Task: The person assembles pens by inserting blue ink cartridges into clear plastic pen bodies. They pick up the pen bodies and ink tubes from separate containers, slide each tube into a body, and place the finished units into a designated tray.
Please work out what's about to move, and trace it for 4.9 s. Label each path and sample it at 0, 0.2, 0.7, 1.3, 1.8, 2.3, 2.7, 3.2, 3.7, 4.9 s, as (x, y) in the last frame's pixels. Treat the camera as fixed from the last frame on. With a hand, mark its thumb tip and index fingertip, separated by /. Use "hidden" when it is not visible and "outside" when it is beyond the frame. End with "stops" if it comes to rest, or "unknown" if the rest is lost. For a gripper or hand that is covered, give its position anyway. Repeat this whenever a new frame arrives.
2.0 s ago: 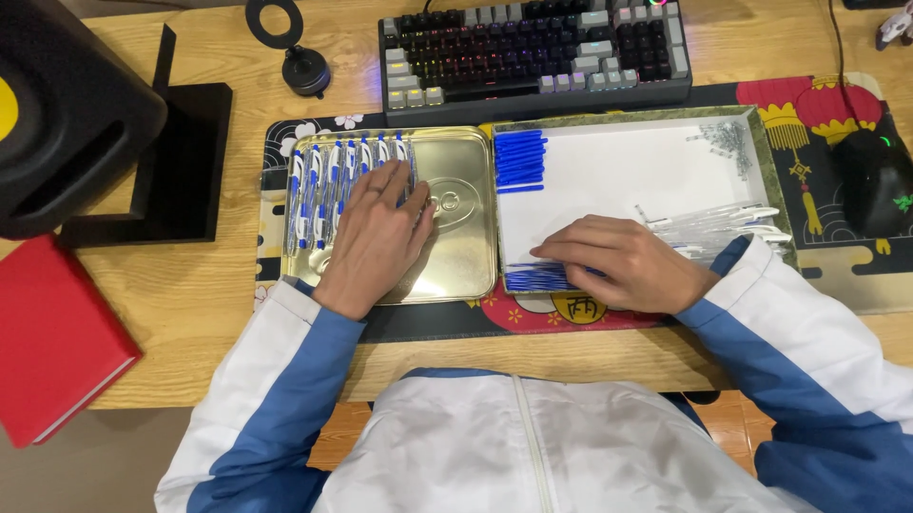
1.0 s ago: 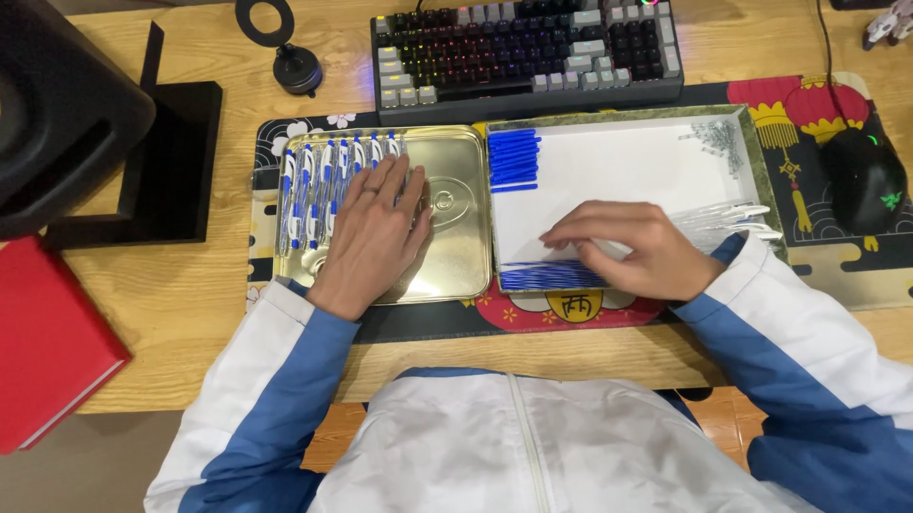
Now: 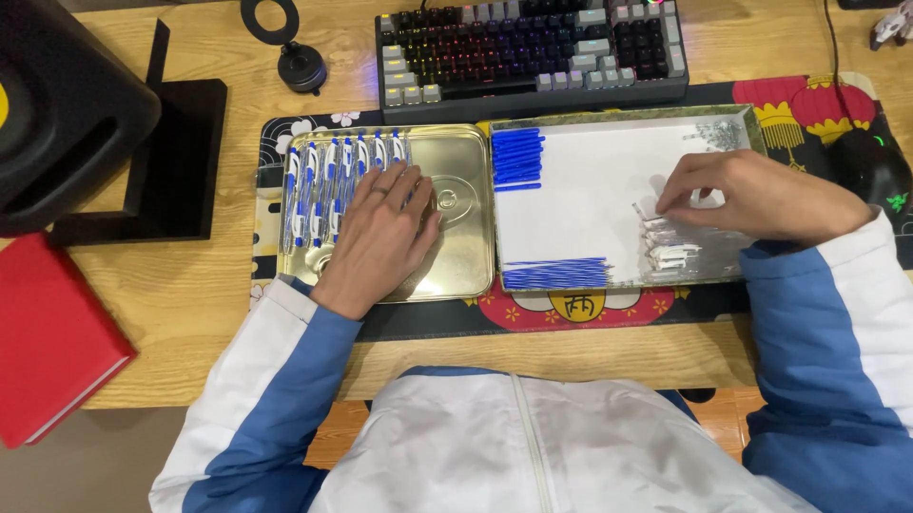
clear pen body with white clip: hidden (694, 218) (696, 217) (704, 195) (785, 114) (755, 135) (670, 188) (651, 199) (636, 210) (541, 260)
left hand: (436, 214)/(430, 184) (437, 215)/(431, 183) (438, 215)/(434, 193) (438, 214)/(435, 192) (439, 212)/(438, 191) (440, 212)/(439, 193) (439, 212)/(437, 196) (440, 212)/(436, 198) (453, 218)/(461, 196) (522, 279)/(537, 261)
right hand: (674, 216)/(661, 217) (676, 225)/(668, 221) (679, 232)/(673, 228) (682, 203)/(678, 194) (760, 115)/(801, 146) (732, 162)/(748, 157) (637, 219)/(663, 210) (638, 222)/(668, 223) (619, 226)/(620, 212) (541, 274)/(561, 260)

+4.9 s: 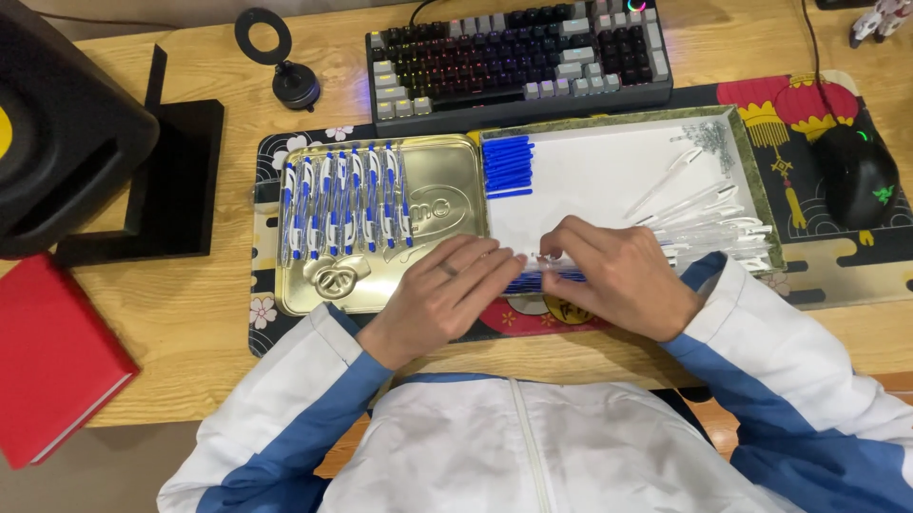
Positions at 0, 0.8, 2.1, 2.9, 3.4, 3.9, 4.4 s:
clear pen body with white clip: (531, 261) (528, 236) (522, 227) (531, 231) stops
left hand: (513, 280)/(526, 262) (476, 232)/(481, 221) (474, 230)/(479, 221) (478, 237)/(486, 222) stops
right hand: (533, 276)/(552, 260) (583, 242)/(572, 237) (585, 236)/(561, 227) (566, 279)/(555, 256) (568, 276)/(559, 263) (568, 272)/(563, 259) (576, 272)/(586, 258)

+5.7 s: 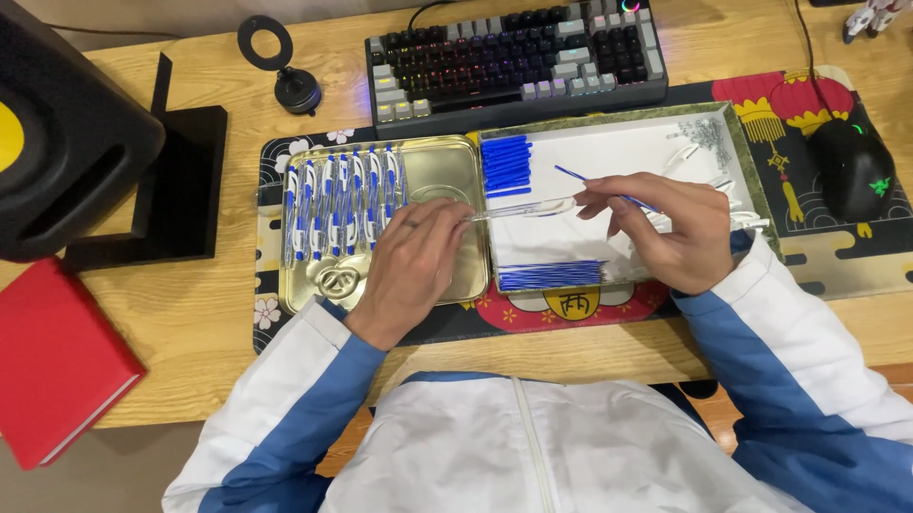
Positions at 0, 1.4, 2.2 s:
thin blue ink cartridge: (616, 192) (653, 166) (655, 173)
right hand: (610, 197)/(587, 184) (617, 199)/(648, 187) (613, 197)/(661, 205)

